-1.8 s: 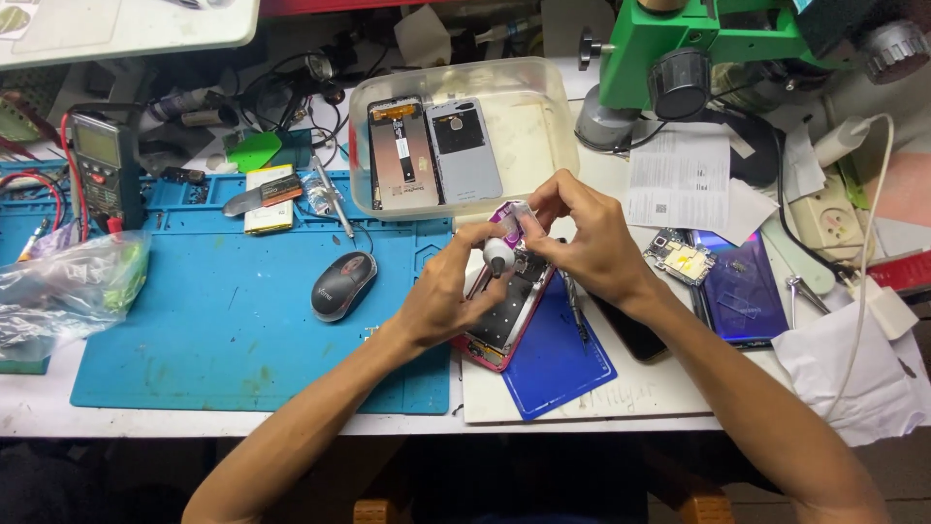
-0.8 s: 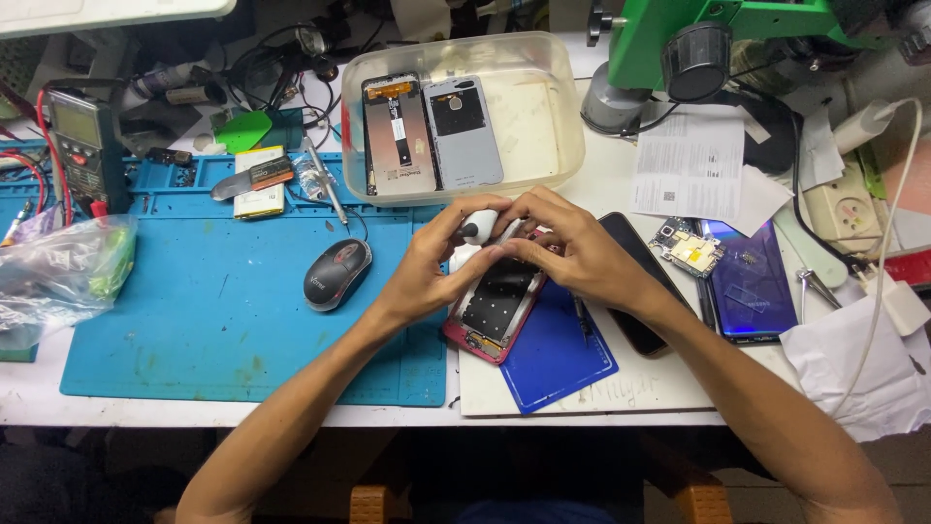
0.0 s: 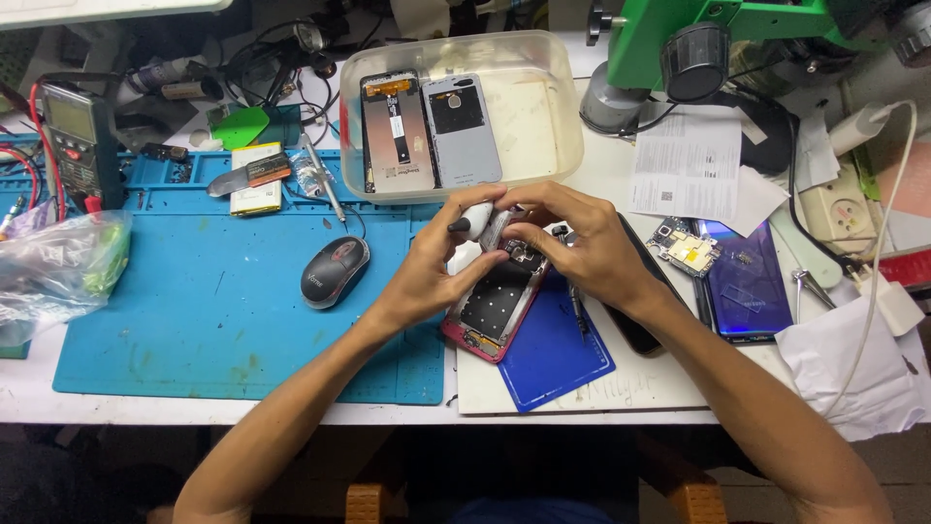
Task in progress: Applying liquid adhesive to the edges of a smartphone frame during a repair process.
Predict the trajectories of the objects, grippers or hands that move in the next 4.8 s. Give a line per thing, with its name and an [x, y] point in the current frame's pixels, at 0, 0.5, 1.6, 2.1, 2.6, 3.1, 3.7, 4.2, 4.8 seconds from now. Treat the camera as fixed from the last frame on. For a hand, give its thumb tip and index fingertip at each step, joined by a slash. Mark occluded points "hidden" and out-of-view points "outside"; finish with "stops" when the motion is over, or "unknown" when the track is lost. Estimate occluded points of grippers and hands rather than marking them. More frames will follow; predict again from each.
white and purple glue tube: [484, 227] [486, 227] [510, 211] [506, 215] [518, 210] [570, 150] [576, 151] [592, 138] [544, 186]
small black glue cap: [458, 226] [450, 218] hidden hidden hidden [458, 162] stops
pink smartphone frame: [495, 300] [495, 300] [495, 300] [495, 300] [495, 300] [495, 300] [516, 298] [495, 249] [496, 244]
left hand: [503, 252]/[503, 188] [494, 237]/[495, 191] [486, 220]/[494, 198] [477, 205]/[469, 248] [469, 201]/[469, 237] [453, 162]/[450, 133] [533, 317]/[482, 233] [507, 235]/[492, 191] [471, 193]/[535, 210]
right hand: [502, 226]/[495, 204] [503, 236]/[526, 203] [504, 232]/[494, 184] [511, 232]/[494, 198] [521, 223]/[508, 197] [569, 169]/[569, 131] [564, 178]/[561, 129] [585, 155]/[582, 112] [541, 201]/[535, 162]

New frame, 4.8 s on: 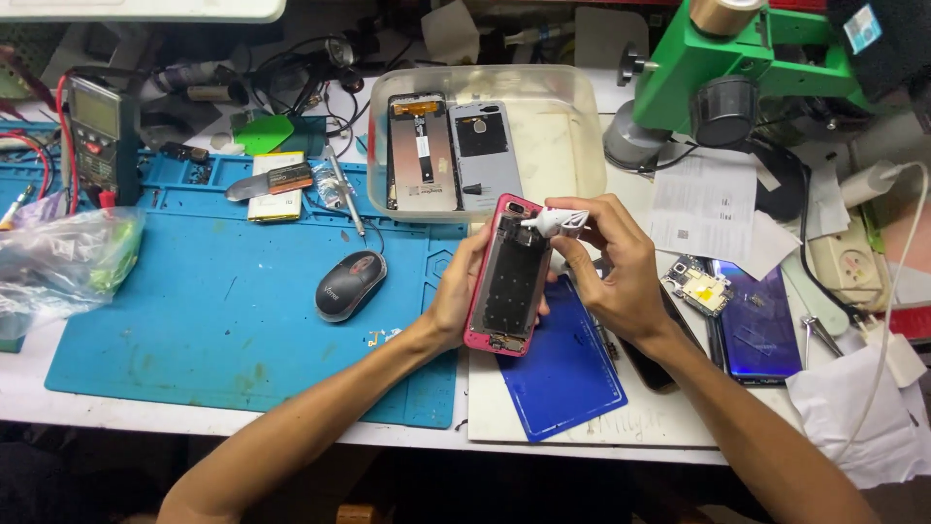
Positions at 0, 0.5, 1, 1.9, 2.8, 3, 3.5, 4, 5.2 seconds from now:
white and purple glue tube: [559, 221] [553, 224] [550, 218] [545, 227] [538, 237] [538, 237] [542, 234] [546, 229] [554, 221]
left hand: [487, 225]/[549, 242] [491, 237]/[551, 251] [488, 242]/[550, 249] [494, 251]/[544, 241] stops
right hand: [555, 236]/[551, 198] [546, 239]/[546, 204] [544, 229]/[544, 197] [541, 236]/[541, 209] [536, 242]/[530, 215] [537, 242]/[531, 215] [544, 242]/[538, 215] [545, 238]/[541, 217] [552, 225]/[552, 210]

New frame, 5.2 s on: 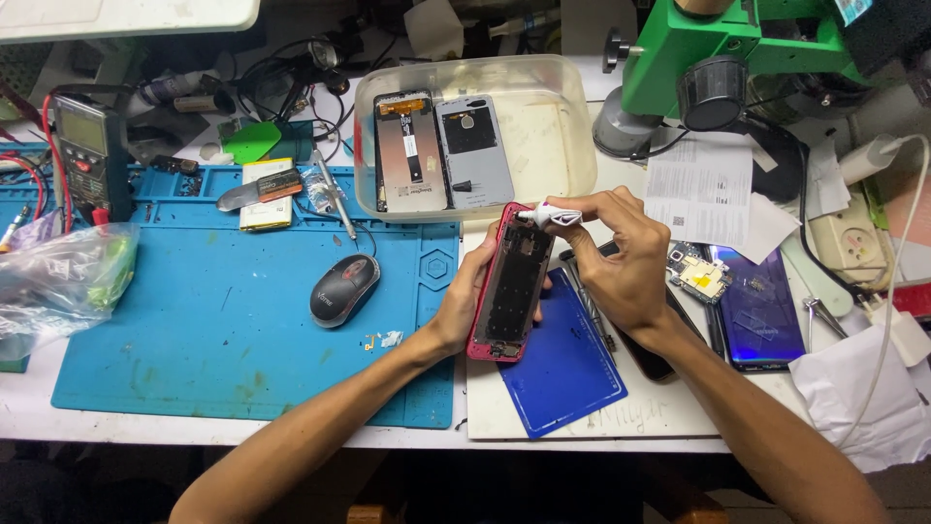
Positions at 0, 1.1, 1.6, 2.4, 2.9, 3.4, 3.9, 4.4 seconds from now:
white and purple glue tube: [553, 215] [541, 227] [538, 235] [531, 244] [525, 256] [528, 256] [520, 264] [517, 268]
right hand: [551, 220]/[550, 204] [546, 231]/[539, 219] [546, 239]/[536, 222] [540, 247]/[526, 234] [536, 258]/[525, 246] [540, 259]/[529, 249] [533, 264]/[520, 253] [530, 268]/[516, 258]

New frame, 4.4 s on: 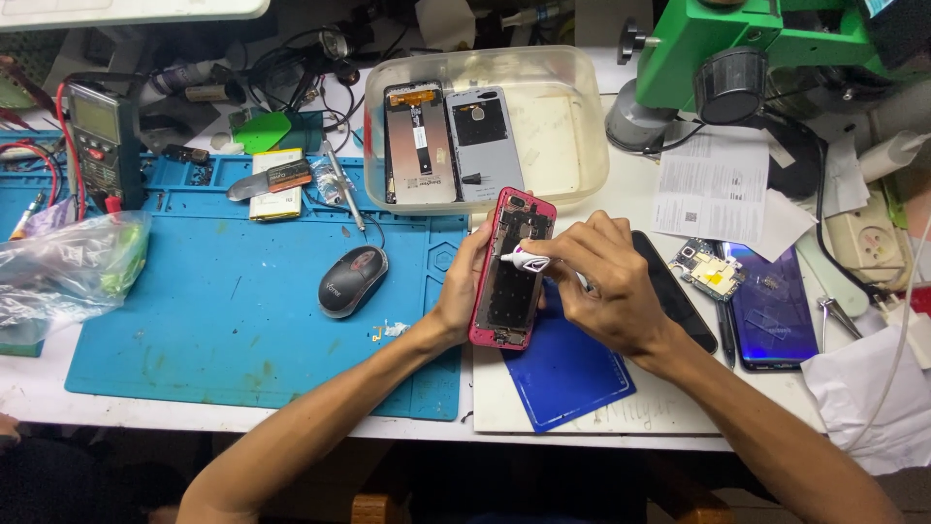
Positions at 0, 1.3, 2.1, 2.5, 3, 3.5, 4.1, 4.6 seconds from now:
white and purple glue tube: [527, 261] [517, 275] [516, 282] [513, 287] [507, 297] [510, 294] [501, 305] [505, 305]
left hand: [489, 228]/[543, 235] [489, 223]/[541, 228] [487, 231]/[530, 217] [481, 227]/[528, 220] [481, 229]/[527, 219] [479, 222]/[533, 219] [476, 221]/[530, 224] [467, 216]/[530, 221]
right hand: [539, 261]/[526, 251] [531, 272]/[517, 264] [530, 279]/[514, 269] [529, 285]/[511, 277] [524, 292]/[505, 286] [528, 289]/[509, 284] [519, 297]/[497, 294] [521, 297]/[502, 294]

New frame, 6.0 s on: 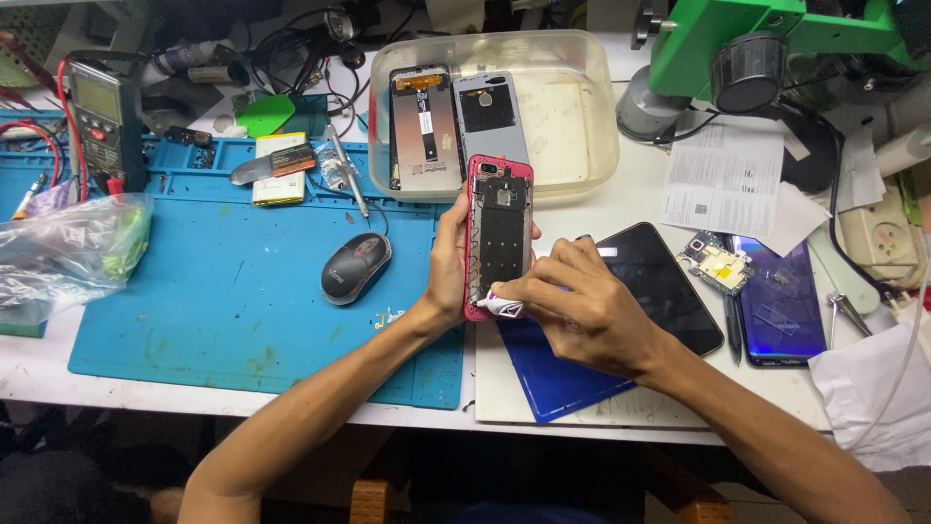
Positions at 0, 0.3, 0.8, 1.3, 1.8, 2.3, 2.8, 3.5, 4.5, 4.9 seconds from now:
white and purple glue tube: [502, 306] [502, 306] [506, 302] [507, 297] [512, 291] [517, 287] [516, 297] [509, 306] [518, 296] [524, 292]
pink smartphone frame: [499, 239] [495, 236] [487, 230] [484, 229] [480, 227] [476, 225] [473, 223] [472, 222] [462, 216] [459, 213]
left hand: [462, 200]/[522, 199] [455, 201]/[521, 201] [446, 191]/[510, 194] [442, 194]/[514, 196] [437, 190]/[511, 194] [433, 183]/[508, 191] [431, 185]/[505, 188] [429, 185]/[503, 185] [418, 178]/[495, 176] [416, 177]/[491, 175]
right hand: [522, 299]/[501, 296] [521, 298]/[500, 295] [521, 292]/[499, 291] [528, 285]/[498, 285] [533, 281]/[503, 281] [536, 276]/[509, 280] [530, 287]/[505, 288] [528, 296]/[496, 294] [537, 285]/[508, 286] [542, 280]/[515, 284]

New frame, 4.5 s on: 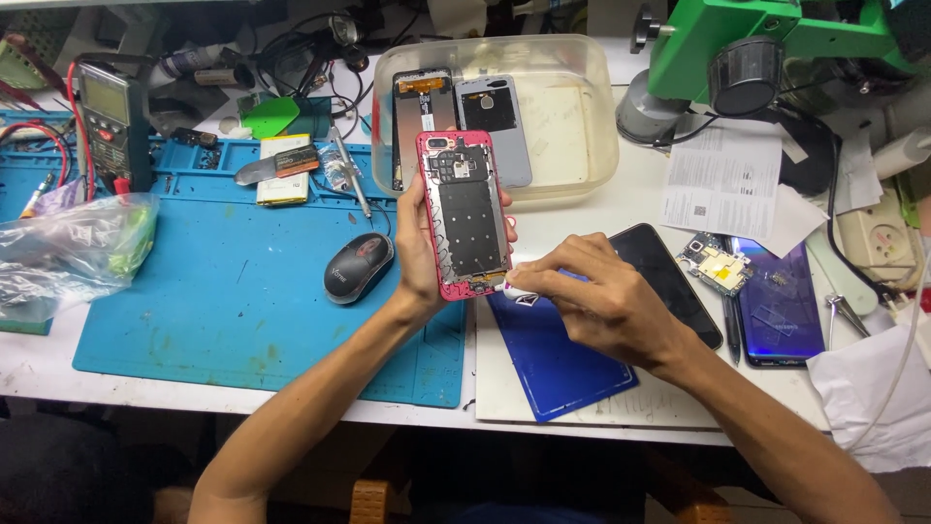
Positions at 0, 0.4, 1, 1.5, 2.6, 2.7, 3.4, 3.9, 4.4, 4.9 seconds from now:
white and purple glue tube: [519, 294] [525, 290] [531, 281] [534, 275] [536, 269] [535, 268] [539, 267] [541, 263] [549, 249] [587, 194]
pink smartphone frame: [464, 215] [461, 212] [453, 209] [454, 208] [465, 215] [466, 216] [468, 219] [471, 220] [472, 219] [495, 231]
left hand: [421, 177]/[496, 176] [419, 176]/[493, 175] [408, 175]/[476, 170] [408, 176]/[469, 163] [426, 182]/[491, 179] [426, 181]/[493, 181] [428, 182]/[494, 180] [427, 183]/[495, 181] [426, 174]/[495, 166] [512, 222]/[507, 192]
right hand: [538, 284]/[509, 284] [542, 279]/[516, 282] [547, 274]/[523, 275] [552, 266]/[530, 268] [553, 261]/[532, 261] [552, 261]/[531, 261] [555, 261]/[539, 259] [557, 257]/[541, 256] [559, 251]/[548, 243] [594, 196]/[574, 165]

